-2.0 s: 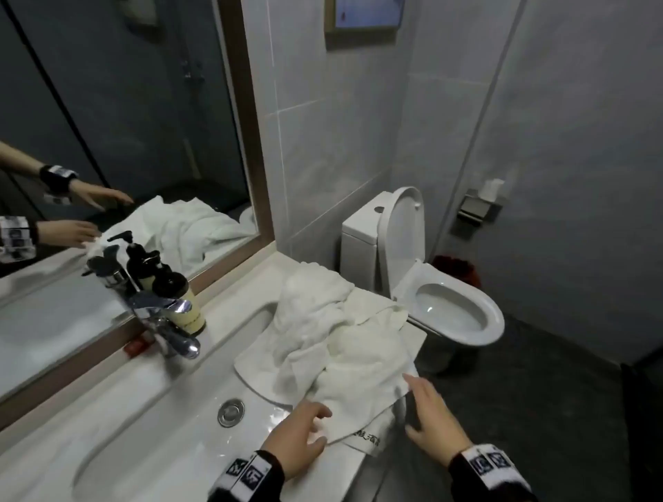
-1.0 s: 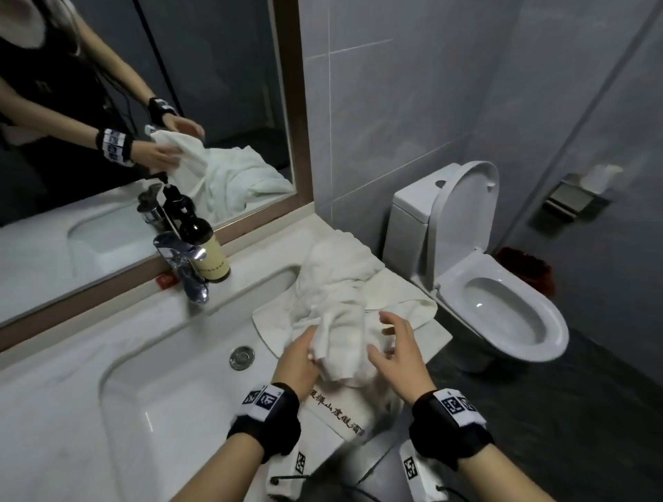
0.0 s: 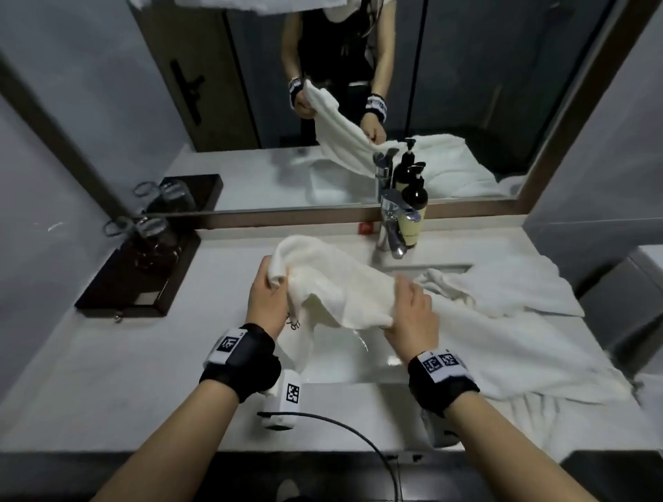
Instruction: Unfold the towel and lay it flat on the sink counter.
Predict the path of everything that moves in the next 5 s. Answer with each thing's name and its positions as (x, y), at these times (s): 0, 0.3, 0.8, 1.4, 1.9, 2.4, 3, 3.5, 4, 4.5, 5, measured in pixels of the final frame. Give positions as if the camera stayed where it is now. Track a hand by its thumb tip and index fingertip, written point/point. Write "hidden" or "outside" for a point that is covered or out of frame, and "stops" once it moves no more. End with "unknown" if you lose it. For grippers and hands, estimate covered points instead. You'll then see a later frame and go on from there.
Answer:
white hand towel with printed lettering: (357, 300) (383, 313) (420, 323) (327, 294) (211, 328) (211, 337) (202, 362) (176, 393) (178, 394) (154, 377) (174, 344)
left hand: (285, 270)/(294, 261) (326, 284)/(331, 280) (418, 319)/(414, 279) (281, 257)/(271, 255) (132, 320)/(110, 313) (176, 353)/(175, 326) (137, 362)/(158, 355) (88, 415)/(109, 404) (87, 367)/(96, 358) (88, 283)/(101, 276) (139, 284)/(144, 252)
right hand: (393, 322)/(400, 280) (439, 339)/(446, 328) (446, 341)/(435, 308) (403, 299)/(391, 288) (301, 285)/(312, 280) (273, 347)/(300, 310) (267, 352)/(265, 336) (283, 399)/(285, 371) (285, 374)/(295, 350) (257, 331)/(257, 324) (298, 304)/(303, 310)

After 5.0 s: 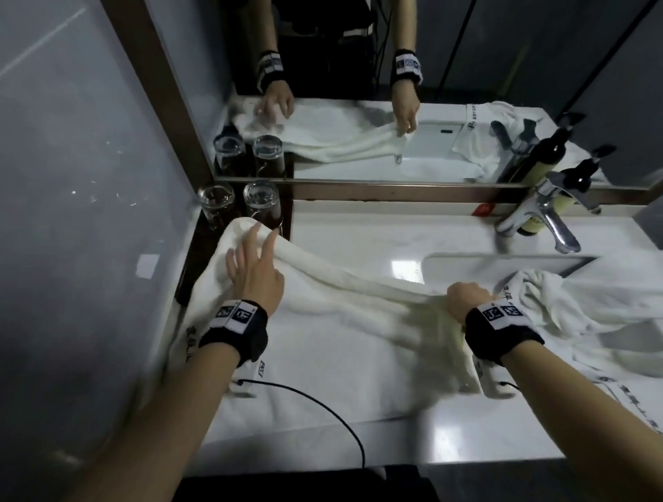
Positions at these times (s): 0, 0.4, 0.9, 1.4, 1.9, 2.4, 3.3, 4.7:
white hand towel with printed lettering: (326, 347) (321, 325) (320, 323) (352, 341) (361, 357) (348, 386) (311, 354) (290, 363)
left hand: (270, 273)/(274, 233) (291, 306)/(301, 288) (406, 382)/(397, 369) (385, 403)/(387, 396) (388, 440)/(382, 429) (376, 452)/(348, 467) (215, 443)/(160, 432) (150, 422)/(145, 412)
right hand: (458, 301)/(457, 306) (429, 265)/(413, 238) (428, 397)/(420, 371) (479, 377)/(475, 372) (561, 383)/(558, 354) (439, 310)/(435, 277) (278, 401)/(274, 384) (298, 429)/(285, 398)

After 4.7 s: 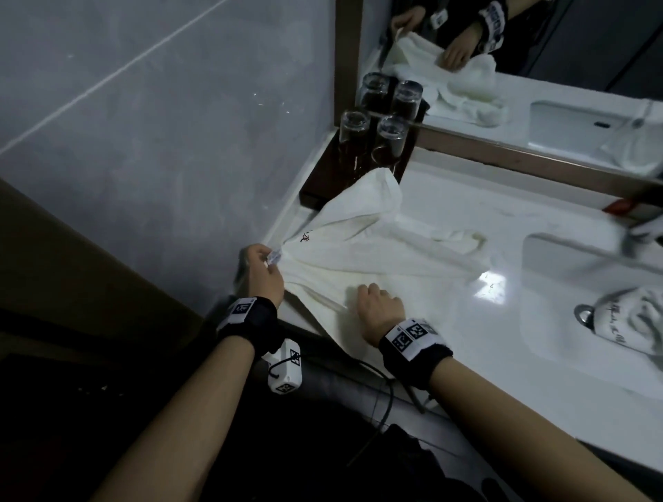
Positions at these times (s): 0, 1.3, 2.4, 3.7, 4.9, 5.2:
white hand towel with printed lettering: (378, 264) (435, 310) (450, 323) (420, 316) (406, 292) (404, 289)
left hand: (267, 264)/(268, 253) (336, 324)/(355, 329) (330, 363)/(353, 363) (387, 242)/(397, 224) (359, 211)/(362, 214) (349, 196)/(345, 207)
right hand: (368, 317)/(363, 293) (492, 366)/(481, 359) (562, 401)/(555, 388) (448, 261)/(453, 235) (359, 202)/(372, 199) (390, 212)/(390, 205)

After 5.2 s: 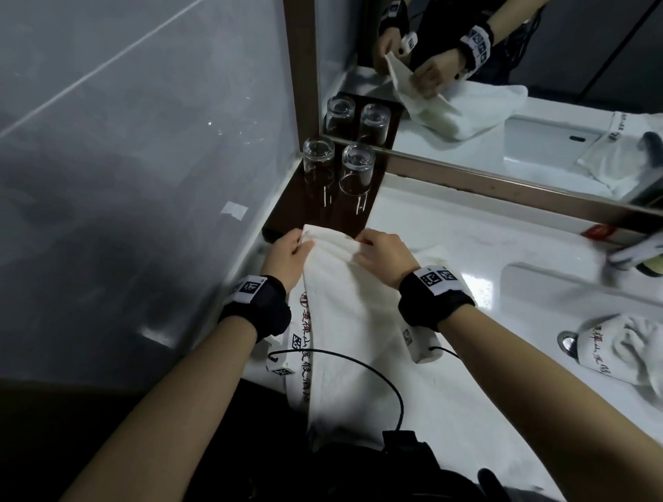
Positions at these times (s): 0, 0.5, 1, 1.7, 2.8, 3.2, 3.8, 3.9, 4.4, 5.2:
white hand towel with printed lettering: (373, 342) (374, 338) (377, 339) (383, 338) (422, 315) (426, 301) (421, 295) (426, 297) (427, 302) (429, 307)
left hand: (310, 241)/(307, 251) (289, 230)/(286, 232) (285, 227)/(287, 201) (315, 212)/(310, 210) (371, 183)/(368, 189) (371, 202)/(380, 196) (344, 280)/(346, 278) (338, 288)/(336, 281) (337, 300)/(326, 293) (322, 311)/(314, 312)
right hand: (356, 254)/(356, 246) (452, 251)/(441, 243) (445, 260)/(467, 274) (493, 260)/(506, 267) (558, 237)/(549, 229) (515, 246)/(504, 232) (418, 291)/(406, 276) (403, 277)/(395, 262) (373, 208)/(384, 207) (369, 205)/(373, 202)

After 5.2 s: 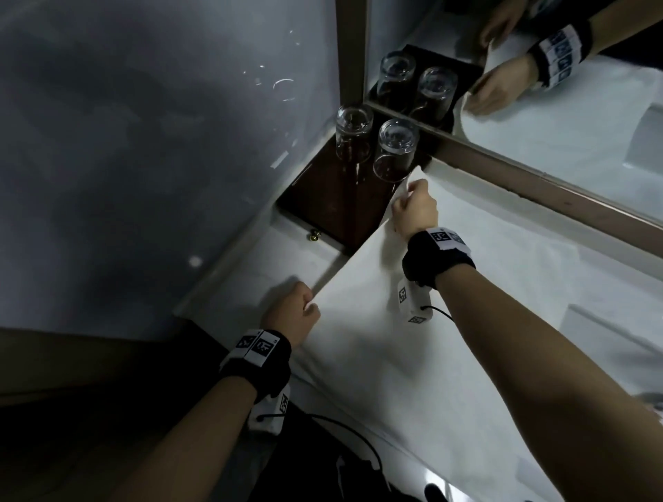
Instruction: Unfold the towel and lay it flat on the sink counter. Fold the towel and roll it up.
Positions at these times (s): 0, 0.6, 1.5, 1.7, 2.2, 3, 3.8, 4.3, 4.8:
white hand towel with printed lettering: (435, 331) (430, 325) (419, 342) (414, 353) (416, 386) (444, 368) (439, 340) (451, 328) (432, 333)
left hand: (315, 304)/(306, 303) (312, 332)/(311, 315) (321, 426)/(366, 382) (311, 411)/(361, 399) (298, 420)/(327, 415) (388, 273)/(387, 263) (410, 291)/(425, 254) (393, 327)/(375, 297) (398, 290)/(393, 262)
right hand: (399, 197)/(406, 193) (398, 252)/(404, 230) outside/(425, 442) outside/(437, 477) outside (605, 392)/(612, 385) (519, 385)/(517, 387) (567, 285)/(569, 255) (469, 319)/(482, 283)

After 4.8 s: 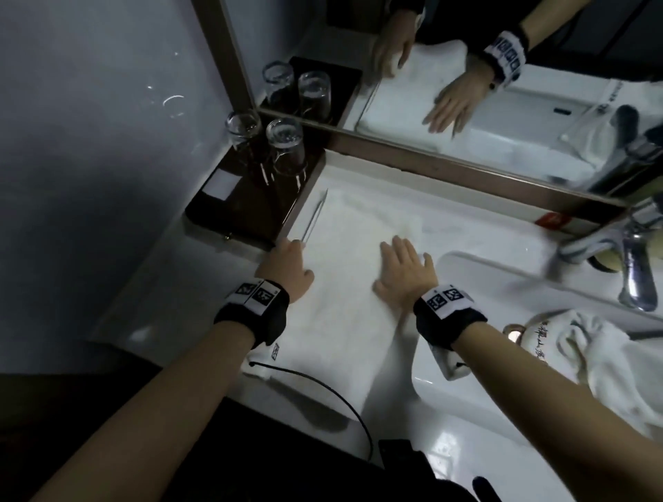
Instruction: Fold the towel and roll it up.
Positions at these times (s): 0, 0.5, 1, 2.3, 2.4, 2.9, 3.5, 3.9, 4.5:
white hand towel with printed lettering: (347, 300) (364, 287) (365, 277) (368, 287) (367, 285) (362, 285) (352, 288) stops
left hand: (308, 267)/(302, 244) (356, 247)/(361, 203) (355, 239)/(365, 203) (329, 362)/(353, 332) (318, 366)/(346, 342) (320, 342)/(325, 339) (319, 316)/(320, 307) (329, 324)/(336, 316) (308, 330)/(335, 304)
right hand: (377, 281)/(384, 248) (376, 246)/(388, 202) (383, 242)/(395, 215) (390, 390)/(385, 352) (386, 392)/(383, 353) (380, 365)/(373, 351) (388, 342)/(381, 321) (380, 358)/(371, 340) (373, 342)/(373, 323)

